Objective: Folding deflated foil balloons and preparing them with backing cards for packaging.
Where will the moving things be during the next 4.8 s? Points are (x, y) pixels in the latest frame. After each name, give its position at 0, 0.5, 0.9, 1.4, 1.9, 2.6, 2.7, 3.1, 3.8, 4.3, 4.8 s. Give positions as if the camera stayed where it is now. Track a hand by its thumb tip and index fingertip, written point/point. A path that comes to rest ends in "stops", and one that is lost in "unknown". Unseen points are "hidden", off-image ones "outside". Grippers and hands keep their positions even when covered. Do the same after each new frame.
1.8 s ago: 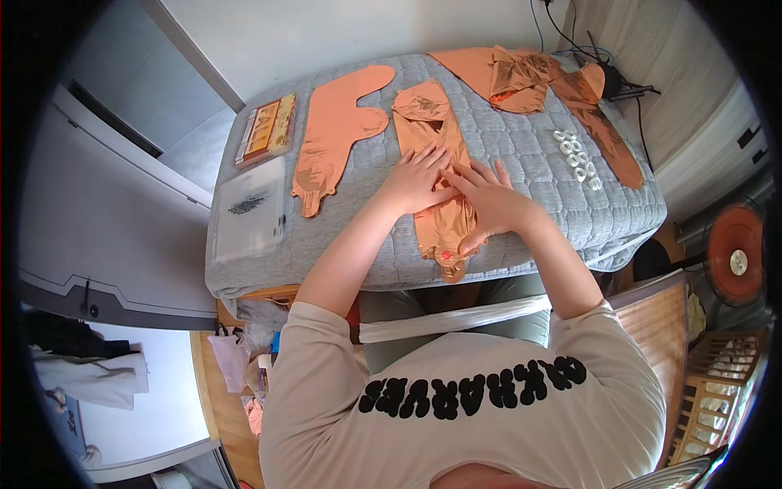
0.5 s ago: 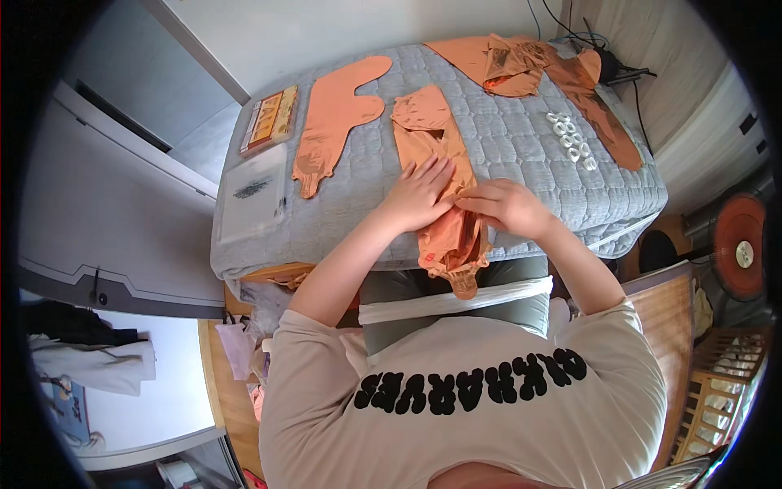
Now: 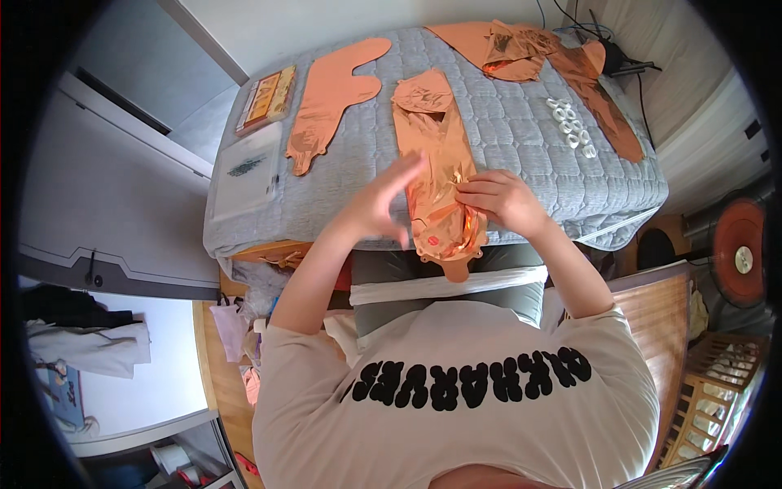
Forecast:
folded rose-gold foil balloon: (437, 169) (438, 174) (436, 174) (437, 167) (438, 141) stops
left hand: (411, 223)/(416, 150) (420, 216)/(443, 194) (420, 217)/(444, 194) (424, 215)/(439, 196) (422, 189)/(411, 180) (416, 193)/(399, 151) (413, 193)/(403, 154) (438, 223)/(441, 189) (443, 230)/(448, 196) (444, 229)/(449, 195) (440, 223)/(449, 195)
right hand: (480, 209)/(463, 197) (479, 210)/(468, 196) (478, 211)/(465, 197) (472, 207)/(459, 190) (451, 171)/(454, 174) (449, 172)/(458, 174) (449, 172)/(458, 175) (447, 173)/(462, 176) (477, 186)/(487, 170) (477, 190)/(489, 181) (481, 202)/(475, 190)

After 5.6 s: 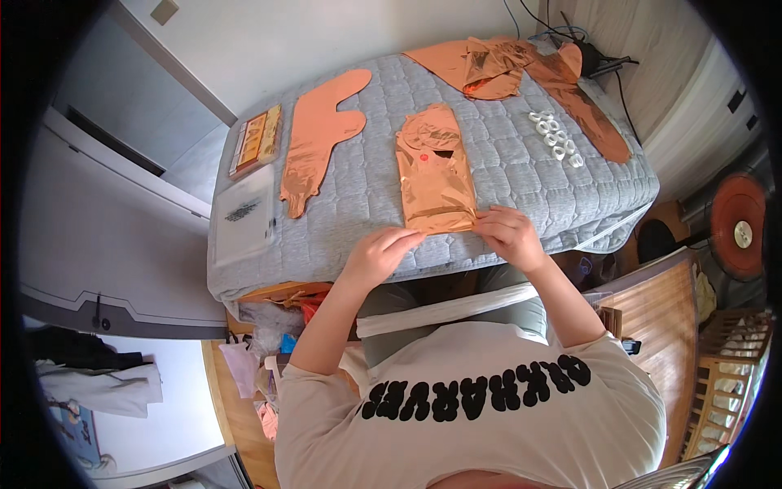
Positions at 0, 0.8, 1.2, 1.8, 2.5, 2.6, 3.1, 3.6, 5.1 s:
folded rose-gold foil balloon: (435, 171) (434, 174) (438, 190) (439, 191) (439, 190) (439, 188) (428, 163) (431, 163) (440, 160)
left hand: (413, 249)/(420, 235) (433, 249)/(418, 192) (421, 251)/(420, 205) (416, 242)/(421, 209) (409, 227)/(421, 208) (407, 225)/(419, 207) (416, 192)/(406, 172) (414, 195)/(382, 147) (450, 189)/(444, 150)
right hand: (483, 234)/(478, 229) (470, 238)/(464, 190) (481, 232)/(466, 209) (469, 225)/(462, 201) (471, 221)/(451, 201) (471, 220)/(451, 201) (450, 177)/(454, 178) (446, 167)/(457, 170) (472, 187)/(478, 170)

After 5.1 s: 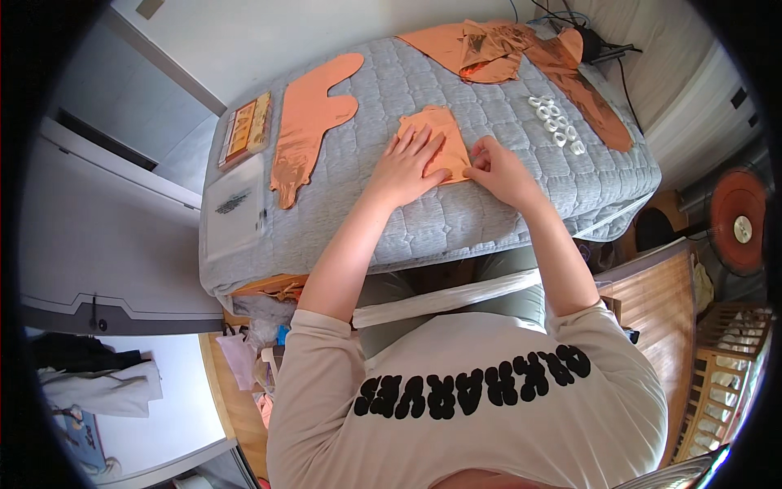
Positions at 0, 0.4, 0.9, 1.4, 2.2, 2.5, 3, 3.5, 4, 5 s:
left hand: (446, 175)/(440, 135) (446, 174)/(440, 135) (442, 171)/(429, 129) (419, 185)/(400, 139) (442, 144)/(420, 110) (450, 151)/(430, 120) (458, 166)/(435, 128) (460, 172)/(433, 127) (408, 188)/(404, 136) (425, 187)/(407, 122)
right hand: (469, 173)/(475, 156) (478, 173)/(485, 155) (428, 152)/(431, 127) (427, 162)/(430, 131) (427, 162)/(428, 132) (438, 150)/(430, 125) (474, 138)/(465, 130) (464, 180)/(450, 130) unknown

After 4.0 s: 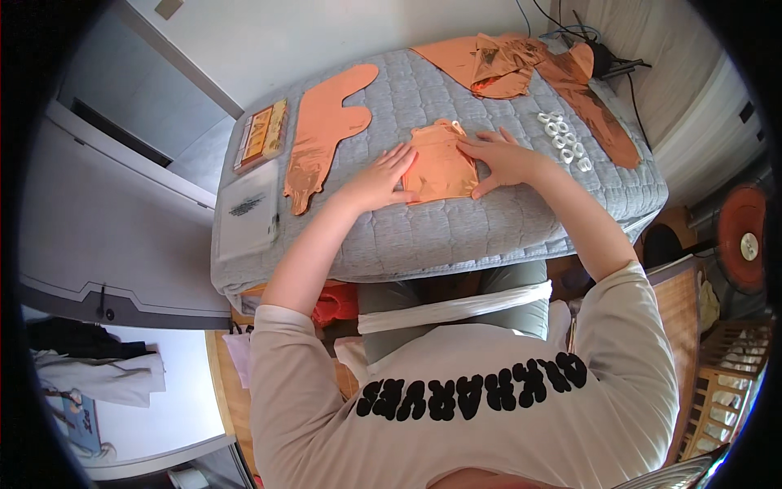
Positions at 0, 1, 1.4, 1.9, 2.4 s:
folded rose-gold foil balloon: (440, 164) (441, 161) (447, 194) (454, 204) (447, 203)
left hand: (418, 199)/(416, 149) (434, 200)/(419, 135) (446, 245)/(441, 191) (422, 233)/(432, 207) (420, 181)/(418, 158)

